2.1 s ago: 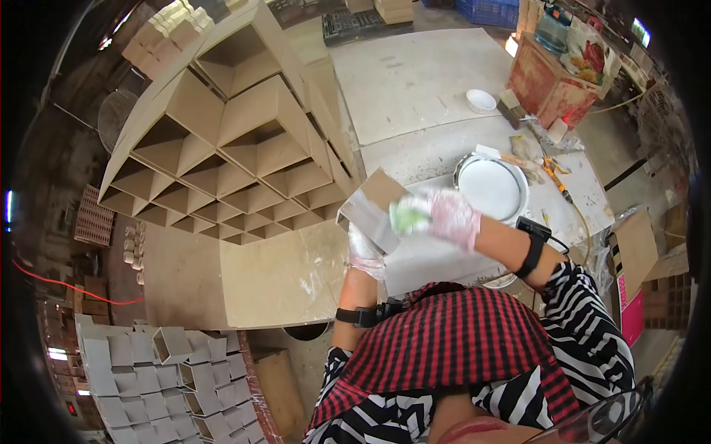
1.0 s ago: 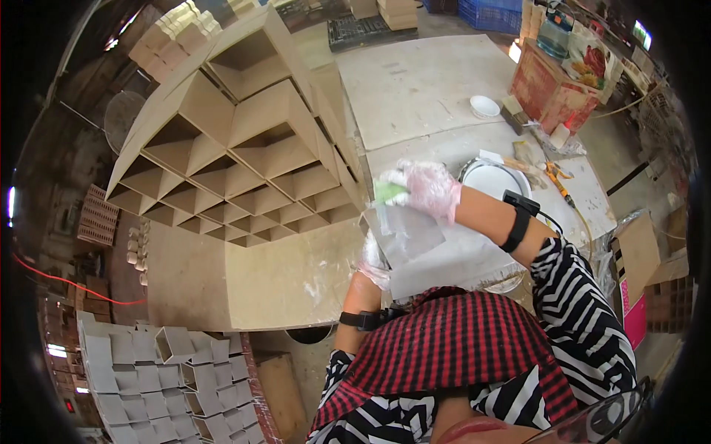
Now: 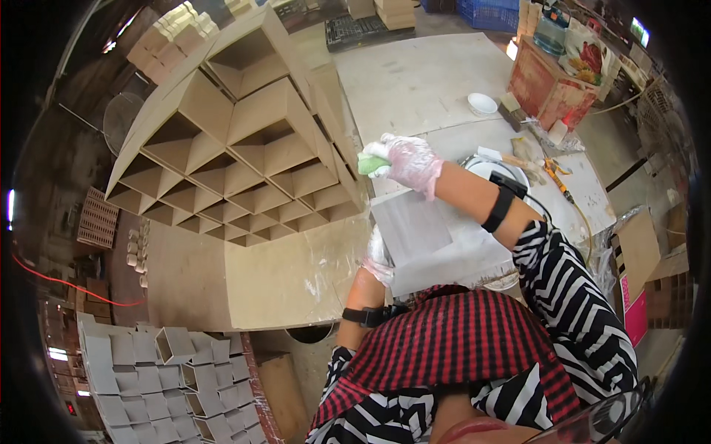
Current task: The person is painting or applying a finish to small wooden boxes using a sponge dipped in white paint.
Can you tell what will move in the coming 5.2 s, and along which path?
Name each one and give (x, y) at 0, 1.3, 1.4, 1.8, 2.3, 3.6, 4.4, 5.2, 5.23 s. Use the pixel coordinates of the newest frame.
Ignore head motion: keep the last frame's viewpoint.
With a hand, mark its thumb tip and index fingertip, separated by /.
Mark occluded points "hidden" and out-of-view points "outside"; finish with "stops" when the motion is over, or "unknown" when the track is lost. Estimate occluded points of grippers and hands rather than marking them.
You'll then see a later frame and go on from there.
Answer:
green sponge: (371, 164) (376, 222) (381, 166) (423, 174) (429, 191) (420, 202) (391, 218) (390, 153) (391, 149)
small wooden box: (409, 225) (414, 236) (415, 227) (392, 221) (392, 224) (376, 219) (396, 233) (413, 230) (410, 229)
left hand: (382, 209)/(402, 201) (382, 213)/(404, 205) (386, 215)/(405, 208) (392, 227)/(387, 203) (374, 218)/(389, 204) (387, 217)/(385, 201) (380, 212)/(399, 200) (387, 216)/(405, 206) (387, 216)/(403, 205)
right hand: (372, 192)/(366, 178) (386, 229)/(370, 218) (382, 181)/(374, 168) (424, 160)/(414, 158) (433, 182)/(419, 173) (421, 227)/(406, 206) (397, 237)/(379, 223) (385, 183)/(378, 169) (388, 171)/(382, 156)

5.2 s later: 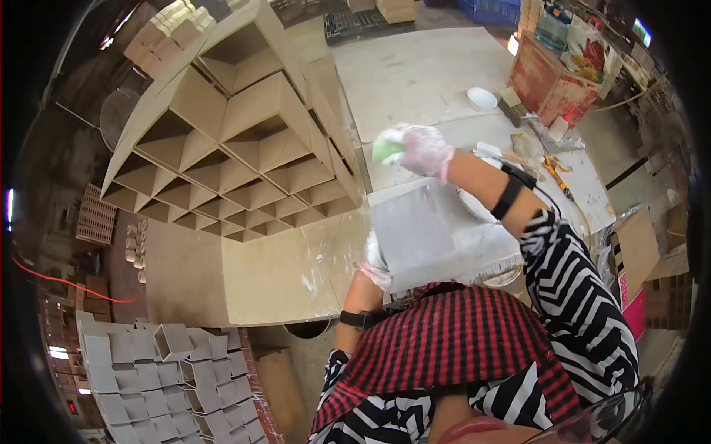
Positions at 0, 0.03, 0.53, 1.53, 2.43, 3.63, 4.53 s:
green sponge: (387, 149) (388, 144) (403, 134) (433, 183) (404, 185) (375, 222) (437, 164)
small wooden box: (410, 226) (407, 226) (412, 227) (400, 222) (395, 223) (409, 237) (396, 215)
left hand: (383, 212)/(402, 202) (384, 212)/(400, 201) (380, 215)/(397, 205) (378, 215)/(392, 201) (377, 209)/(390, 196) (387, 227)/(398, 211) (409, 243)/(412, 227)
right hand: (382, 179)/(375, 165) (385, 166)/(379, 151) (402, 142)/(398, 129) (430, 176)/(423, 166) (405, 202)/(395, 175) (378, 231)/(362, 216) (441, 157)/(431, 153)

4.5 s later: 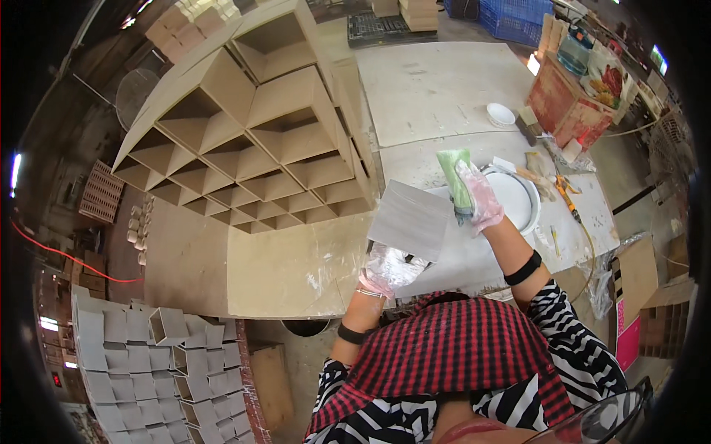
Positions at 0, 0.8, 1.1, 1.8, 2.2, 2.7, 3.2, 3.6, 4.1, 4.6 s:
green sponge: (454, 175) (436, 195) (408, 220) (372, 273) (346, 271) (321, 276) (312, 281) (309, 282) (312, 285) (375, 284)
small wooden box: (410, 222) (388, 235) (376, 259) (283, 369) (191, 392) (171, 363) (176, 358) (174, 357) (170, 363) (170, 363)
left hand: (421, 250)/(425, 235) (381, 243)/(383, 228) (336, 262)/(361, 244) (261, 389)/(264, 367) (171, 387)/(178, 375) (155, 351)/(165, 347) (156, 348)/(167, 350) (157, 348)/(163, 355) (167, 313)/(167, 309) (197, 193)/(211, 167)
right hand: (459, 169)/(449, 165) (436, 179)/(425, 186) (408, 200)/(396, 212) (363, 259)/(360, 268) (338, 261)/(336, 266) (313, 268)/(314, 272) (304, 270)/(306, 273) (299, 270)/(301, 272) (305, 275)/(305, 273) (384, 282)/(383, 277)

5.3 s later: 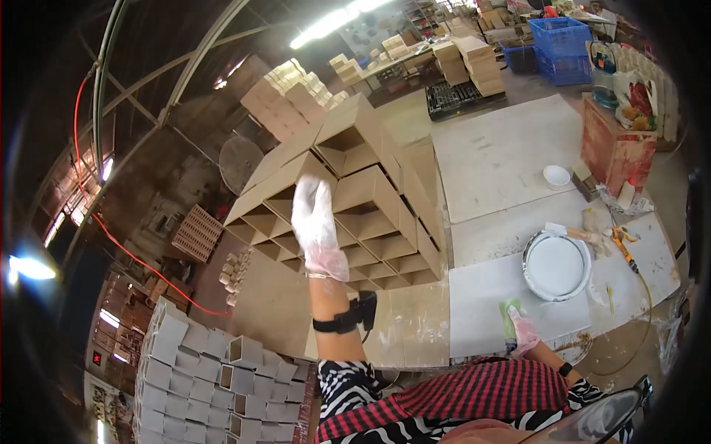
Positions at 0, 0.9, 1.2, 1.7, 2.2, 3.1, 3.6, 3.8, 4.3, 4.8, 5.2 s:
green sponge: (510, 314) (563, 265) (560, 272) (581, 262) (496, 290) (461, 297) (457, 303) (475, 329) (505, 315) (473, 293) (492, 273)
small wooden box: (300, 186) (468, 229) (486, 292) (486, 304) (478, 307) (482, 306) (482, 305) (489, 305) stops
left hand: (320, 182)/(308, 178) (453, 239)/(451, 226) (476, 302)/(480, 290) (463, 321)/(467, 316) (451, 299)/(466, 296) (457, 295)/(467, 300) stops
right hand: (522, 309)/(515, 309) (566, 273)/(571, 267) (567, 279)/(570, 276) (577, 258)/(577, 260) (495, 295)/(499, 284) (460, 304)/(462, 297) (456, 309)/(457, 296) (472, 330)/(468, 318) (508, 320)/(497, 305) (483, 301)/(471, 288) (489, 278)/(497, 272)

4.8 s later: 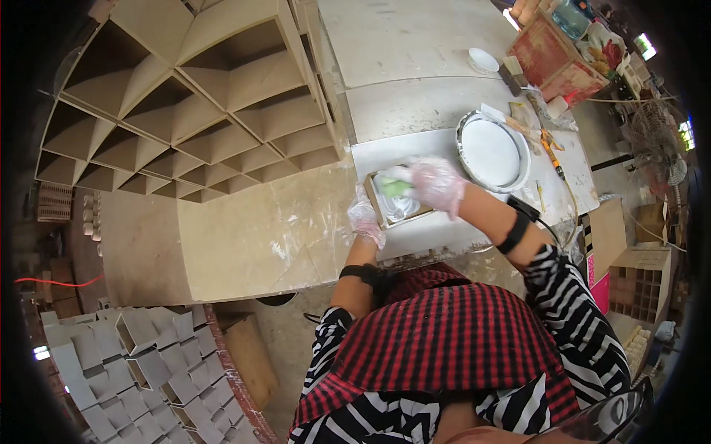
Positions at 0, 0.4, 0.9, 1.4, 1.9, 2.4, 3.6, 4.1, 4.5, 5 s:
green sponge: (394, 185) (415, 159) (410, 160) (435, 183) (430, 204) (423, 217) (430, 205) (418, 182) (420, 181) (381, 179)
right hand: (410, 196)/(391, 178) (414, 166)/(419, 157) (418, 167)/(416, 151) (436, 200)/(435, 187) (432, 214)/(437, 206) (427, 229)/(415, 216) (458, 193)/(445, 186) (425, 173)/(425, 165) (456, 188)/(444, 174) (378, 186)/(386, 182)

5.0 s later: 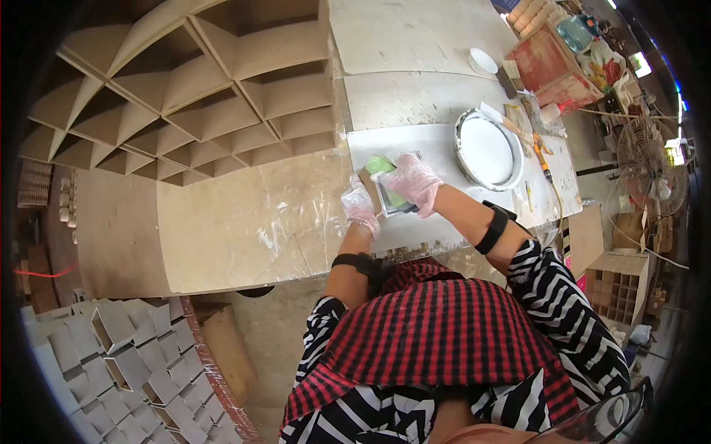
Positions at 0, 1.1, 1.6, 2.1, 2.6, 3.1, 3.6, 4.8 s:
green sponge: (380, 169) (385, 166) (399, 206) (401, 213) (397, 200) (395, 175) (401, 163) (457, 186)
left hand: (351, 171)/(368, 184) (351, 173)/(365, 181) (351, 172)/(364, 181) (352, 172)/(366, 182) (351, 172)/(365, 180) (352, 171)/(362, 185) (348, 175)/(362, 183) (347, 172)/(365, 170)
right hand: (379, 175)/(384, 173) (392, 174)/(388, 149) (407, 216)/(390, 200) (403, 216)/(389, 196) (406, 201)/(392, 184) (410, 183)/(394, 167) (405, 172)/(405, 153) (460, 179)/(442, 164)

